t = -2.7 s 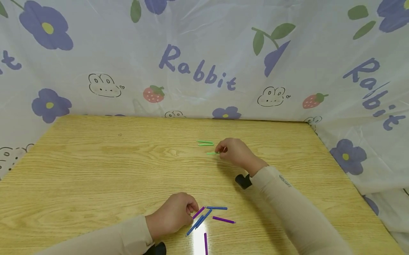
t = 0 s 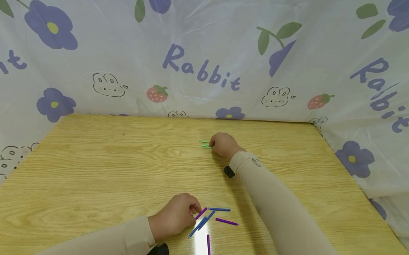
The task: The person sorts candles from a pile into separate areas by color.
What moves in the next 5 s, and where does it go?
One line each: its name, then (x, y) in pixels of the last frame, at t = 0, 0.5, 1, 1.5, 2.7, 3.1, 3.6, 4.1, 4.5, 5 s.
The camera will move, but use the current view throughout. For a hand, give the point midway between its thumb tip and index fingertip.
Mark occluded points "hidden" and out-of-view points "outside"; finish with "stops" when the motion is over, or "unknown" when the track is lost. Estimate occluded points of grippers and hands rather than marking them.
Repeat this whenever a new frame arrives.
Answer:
right hand: (207, 147) (207, 147) (208, 145) (211, 149) (212, 175) (212, 183) (214, 195) (212, 208) (210, 220) (208, 229)

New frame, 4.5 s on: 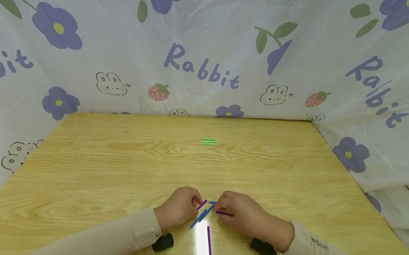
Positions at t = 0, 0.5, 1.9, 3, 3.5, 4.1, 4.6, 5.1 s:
purple candle: (202, 205) (202, 205) (202, 205) (201, 205) (199, 203) (189, 184) (175, 171) (161, 164)
left hand: (191, 209) (192, 208) (191, 208) (191, 209) (190, 206) (182, 187) (168, 175) (156, 167)
right hand: (211, 213) (208, 221) (203, 235) stops

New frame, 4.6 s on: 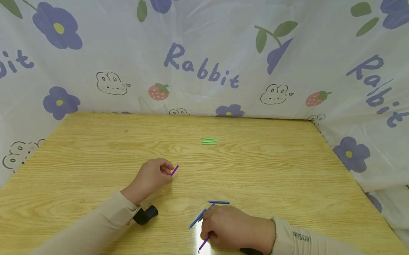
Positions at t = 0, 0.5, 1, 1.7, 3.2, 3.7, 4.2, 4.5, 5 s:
purple candle: (174, 171) (161, 163) (157, 161) (158, 158) stops
purple candle: (204, 242) (204, 242) (204, 241) (204, 240) (204, 239) (203, 239) (202, 240) (199, 239) (191, 205)
left hand: (168, 174) (156, 167) (151, 164) (153, 161) stops
right hand: (204, 234) (204, 234) (204, 233) (204, 233) (204, 234) (202, 236) (203, 235) (201, 234) (192, 204)

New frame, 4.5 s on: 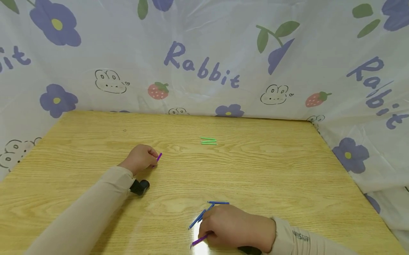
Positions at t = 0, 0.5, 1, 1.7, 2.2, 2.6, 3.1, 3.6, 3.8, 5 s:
purple candle: (199, 240) (191, 205) (181, 175) (175, 157) (172, 154) (170, 154) (168, 155) (167, 156) (165, 156) (165, 159)
right hand: (201, 235) (192, 205) (182, 176) (173, 160) (170, 157) (168, 157) (165, 158) (164, 159) (163, 159) (160, 157)

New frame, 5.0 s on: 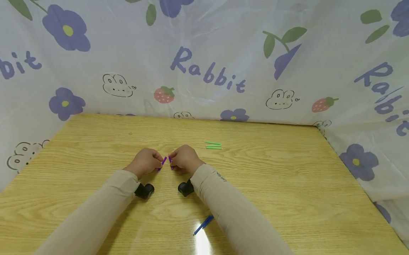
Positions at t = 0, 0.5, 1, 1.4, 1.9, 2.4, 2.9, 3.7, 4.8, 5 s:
right hand: (165, 160) (166, 161) (168, 156) (177, 158) (191, 170) (204, 186) (215, 201) (225, 215) (230, 221) (230, 221)

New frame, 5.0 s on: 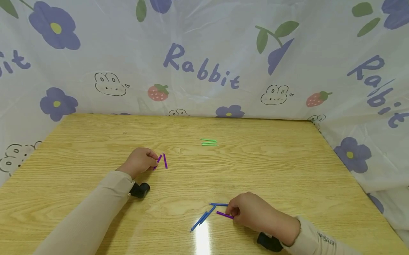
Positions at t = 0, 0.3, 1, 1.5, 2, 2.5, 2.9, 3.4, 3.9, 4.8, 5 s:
purple candle: (226, 215) (226, 213) (224, 206) (217, 194) (209, 180) (204, 172) (198, 166) (191, 161) (185, 160) (173, 159) (172, 158)
right hand: (226, 217) (225, 217) (222, 209) (216, 196) (209, 182) (201, 175) (195, 169) (188, 165) (181, 163) (171, 161) (169, 161)

